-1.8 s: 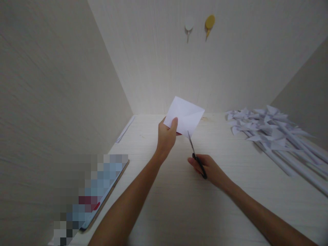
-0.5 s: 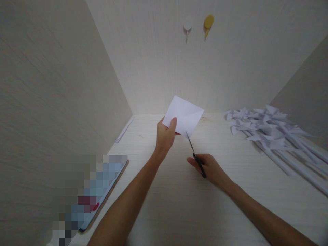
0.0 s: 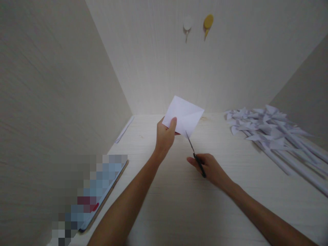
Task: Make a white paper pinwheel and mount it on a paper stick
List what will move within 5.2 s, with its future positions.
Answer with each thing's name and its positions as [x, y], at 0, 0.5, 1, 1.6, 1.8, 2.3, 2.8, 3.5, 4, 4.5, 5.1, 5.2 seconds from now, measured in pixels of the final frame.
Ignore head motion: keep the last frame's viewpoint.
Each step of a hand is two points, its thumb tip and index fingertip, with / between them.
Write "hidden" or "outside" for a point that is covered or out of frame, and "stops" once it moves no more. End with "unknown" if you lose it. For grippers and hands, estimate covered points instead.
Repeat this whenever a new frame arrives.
white paper square: [182, 116] [182, 116] [183, 115] [183, 115] [183, 115] [185, 115] [187, 116] [191, 119] stops
left hand: [177, 117]/[177, 122] [177, 118]/[177, 122] [177, 118]/[176, 123] [178, 117]/[176, 123] [178, 118]/[177, 124] [180, 118]/[177, 126] [181, 119]/[179, 127] [186, 122]/[183, 130] stops

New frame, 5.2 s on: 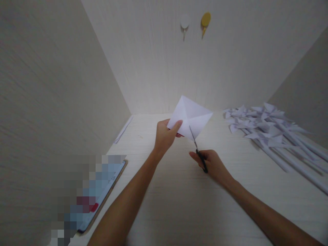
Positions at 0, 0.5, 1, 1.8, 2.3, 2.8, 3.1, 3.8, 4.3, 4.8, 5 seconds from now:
white paper square: [189, 118] [191, 120] [193, 121] [192, 121] [191, 121] [191, 121] [191, 121] [191, 121] [180, 112] [200, 129] [198, 133]
black-handled scissors: [197, 150] [198, 149] [198, 149] [197, 149] [198, 149] [198, 149] [198, 149] [197, 149] [196, 149] [231, 138] [236, 136]
left hand: [183, 121]/[180, 128] [185, 123]/[183, 130] [186, 124]/[184, 132] [186, 124]/[184, 131] [186, 125]/[183, 131] [186, 124]/[183, 132] [186, 124]/[183, 132] [185, 124]/[183, 131] [176, 117]/[175, 122] [197, 135]/[197, 138] [199, 143]/[197, 140]
right hand: [189, 153]/[203, 163] [189, 153]/[202, 162] [189, 153]/[201, 162] [189, 153]/[203, 163] [189, 153]/[202, 164] [190, 152]/[202, 163] [190, 152]/[202, 163] [189, 153]/[202, 164] [187, 155]/[194, 164] [207, 138]/[214, 141] [212, 134]/[219, 137]

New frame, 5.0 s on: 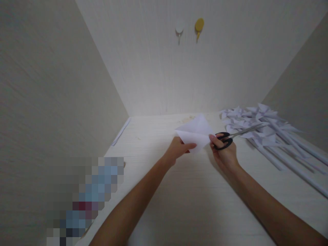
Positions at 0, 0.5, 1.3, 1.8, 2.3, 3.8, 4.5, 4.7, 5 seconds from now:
white paper square: [196, 133] [190, 141] [170, 119] [173, 118] [175, 119] stops
black-handled scissors: [232, 136] [223, 135] [194, 150] [194, 152] stops
left hand: [196, 144]/[195, 140] [187, 144]/[183, 145] [169, 123]/[165, 124] [170, 122]/[167, 122] [173, 123]/[170, 125] stops
right hand: [209, 135]/[216, 137] [203, 138]/[207, 140] [189, 159]/[195, 162] [187, 158]/[196, 166] [186, 159]/[195, 166] stops

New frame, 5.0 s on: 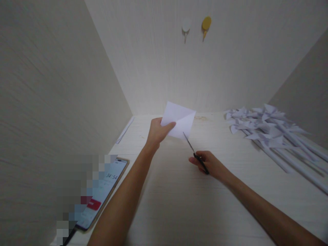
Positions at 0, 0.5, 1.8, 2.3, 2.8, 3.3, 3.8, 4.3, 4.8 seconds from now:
white paper square: [178, 120] [178, 121] [185, 125] [184, 125] [185, 125] [184, 125] [184, 125] [184, 122] [192, 135]
black-handled scissors: [195, 153] [195, 153] [196, 151] [197, 151] [197, 151] [196, 151] [196, 152] [217, 140] [221, 137]
left hand: [176, 124]/[172, 126] [176, 124]/[172, 127] [181, 128]/[177, 132] [181, 129]/[176, 133] [181, 128]/[177, 132] [181, 128]/[176, 132] [180, 128]/[176, 130] [184, 125]/[182, 125] [191, 135]/[188, 133]
right hand: [187, 159]/[199, 165] [187, 159]/[198, 165] [187, 156]/[200, 163] [188, 156]/[202, 163] [188, 156]/[202, 163] [188, 156]/[201, 163] [187, 158]/[198, 165] [198, 144]/[203, 148] [200, 142]/[209, 143]

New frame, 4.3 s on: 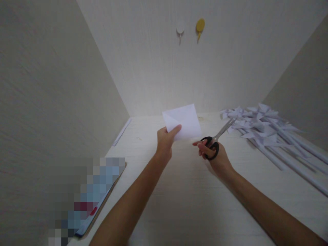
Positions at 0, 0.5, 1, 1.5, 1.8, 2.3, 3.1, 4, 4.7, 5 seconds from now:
white paper square: [182, 122] [191, 135] [192, 138] [172, 121] [171, 118] [176, 122] stops
black-handled scissors: [215, 139] [219, 137] [225, 137] [200, 147] [193, 151] [191, 153] stops
left hand: [182, 126]/[180, 125] [189, 136]/[187, 133] [188, 142]/[186, 142] [171, 123]/[168, 123] [170, 120]/[167, 119] [174, 124]/[172, 123] stops
right hand: [197, 144]/[201, 148] [199, 142]/[207, 143] [203, 140]/[212, 140] [192, 150]/[199, 159] [187, 158]/[195, 165] [185, 159]/[193, 165] stops

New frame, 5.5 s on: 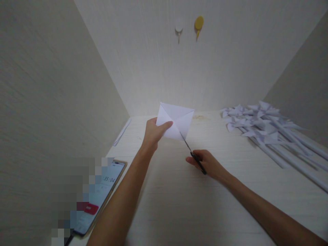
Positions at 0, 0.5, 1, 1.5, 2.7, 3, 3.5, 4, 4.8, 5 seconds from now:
white paper square: [175, 121] [174, 121] [174, 121] [174, 121] [182, 127] [182, 126] [175, 123] [194, 135] [184, 131] [171, 124]
black-handled scissors: [192, 153] [192, 153] [192, 153] [192, 153] [193, 152] [193, 152] [193, 150] [218, 137] [214, 136] [195, 148]
left hand: [173, 122]/[170, 123] [173, 123]/[170, 123] [173, 123]/[170, 123] [173, 123]/[170, 123] [179, 128]/[175, 130] [179, 128]/[174, 131] [175, 123]/[172, 124] [195, 138]/[191, 135] [183, 132]/[178, 133] [171, 125]/[167, 125]
right hand: [184, 159]/[197, 164] [184, 159]/[199, 163] [184, 159]/[200, 163] [184, 159]/[199, 164] [185, 157]/[199, 163] [185, 157]/[199, 163] [184, 157]/[192, 161] [199, 140]/[207, 144] [200, 139]/[203, 148] [188, 152]/[196, 162]

